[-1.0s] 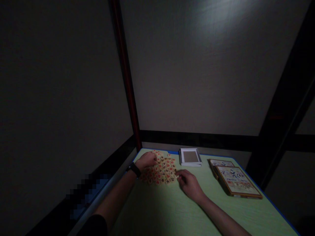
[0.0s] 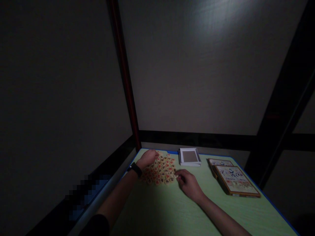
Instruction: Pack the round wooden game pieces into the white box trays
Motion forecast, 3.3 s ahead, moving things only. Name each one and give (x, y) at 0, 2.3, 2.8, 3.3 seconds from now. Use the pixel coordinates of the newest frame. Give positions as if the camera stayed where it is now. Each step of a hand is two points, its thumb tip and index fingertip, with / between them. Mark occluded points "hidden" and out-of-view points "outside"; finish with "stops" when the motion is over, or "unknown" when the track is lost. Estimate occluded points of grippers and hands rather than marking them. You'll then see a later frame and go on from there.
right hand: (180, 179)/(174, 177) (161, 155)/(159, 156) (166, 154)/(163, 157) (153, 160)/(153, 158)

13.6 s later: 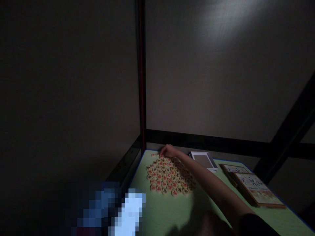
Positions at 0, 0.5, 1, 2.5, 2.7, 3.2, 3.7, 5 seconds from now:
white square box tray: (203, 160) (203, 160) (203, 160) (202, 157) (218, 175) (214, 221) (215, 226) (201, 231)
right hand: (165, 156)/(160, 157) (156, 161)/(155, 156) (167, 162)/(167, 157) (209, 165)/(205, 166) (225, 188)/(220, 189) outside (203, 194)/(200, 198) (206, 194)/(202, 196)

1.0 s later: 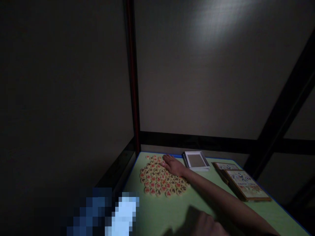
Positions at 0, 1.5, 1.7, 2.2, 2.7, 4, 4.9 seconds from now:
white square box tray: (196, 160) (196, 156) (210, 173) (206, 219) (207, 224) (195, 231) (195, 231)
right hand: (161, 163)/(162, 158) (201, 164)/(198, 166) (216, 186)/(212, 187) outside (196, 193)/(193, 198) (198, 193)/(195, 195) (198, 195)/(194, 199)

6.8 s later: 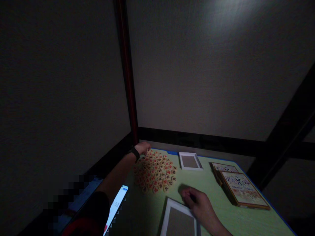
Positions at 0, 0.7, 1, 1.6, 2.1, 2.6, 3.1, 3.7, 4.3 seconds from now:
white square box tray: (180, 222) (180, 222) (180, 230) (182, 226) stops
round wooden game piece: (149, 149) (149, 148) (169, 166) (171, 197) (169, 199) (169, 197) (170, 204) (170, 206) (168, 203)
left hand: (144, 155)/(149, 151) (148, 150)/(149, 150) (166, 170)/(167, 171) (167, 200)/(170, 200) (166, 203)/(169, 202) (166, 201)/(168, 198) (168, 210)/(170, 202) (167, 211)/(168, 209) (165, 205)/(167, 203)
right hand: (183, 194)/(182, 200) (182, 193)/(183, 201) (180, 206)/(181, 206) (178, 213)/(173, 199) (171, 205)/(169, 203) (175, 196)/(171, 198) (175, 203)/(174, 203) (175, 213)/(172, 206) (174, 211)/(172, 208)

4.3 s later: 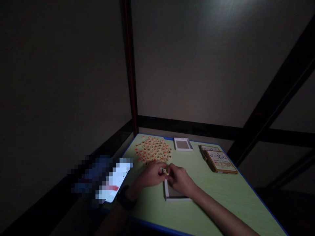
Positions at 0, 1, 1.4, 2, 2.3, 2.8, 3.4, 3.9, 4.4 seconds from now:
round wooden game piece: hidden hidden hidden hidden hidden hidden hidden (162, 141) (160, 153)
left hand: (163, 174)/(165, 173) (148, 165)/(150, 162) (147, 165)/(151, 161) (142, 163)/(148, 162) (146, 163)/(149, 161) (148, 162)/(150, 161) (151, 165)/(150, 165) (148, 169)/(150, 168) (157, 161)/(158, 160)
right hand: (170, 178)/(169, 175) (173, 159)/(168, 158) (174, 160)/(166, 158) (173, 160)/(168, 162) (174, 160)/(170, 163) (174, 162)/(167, 162) (171, 158)/(165, 157) (165, 145)/(163, 144) (158, 155)/(156, 152)

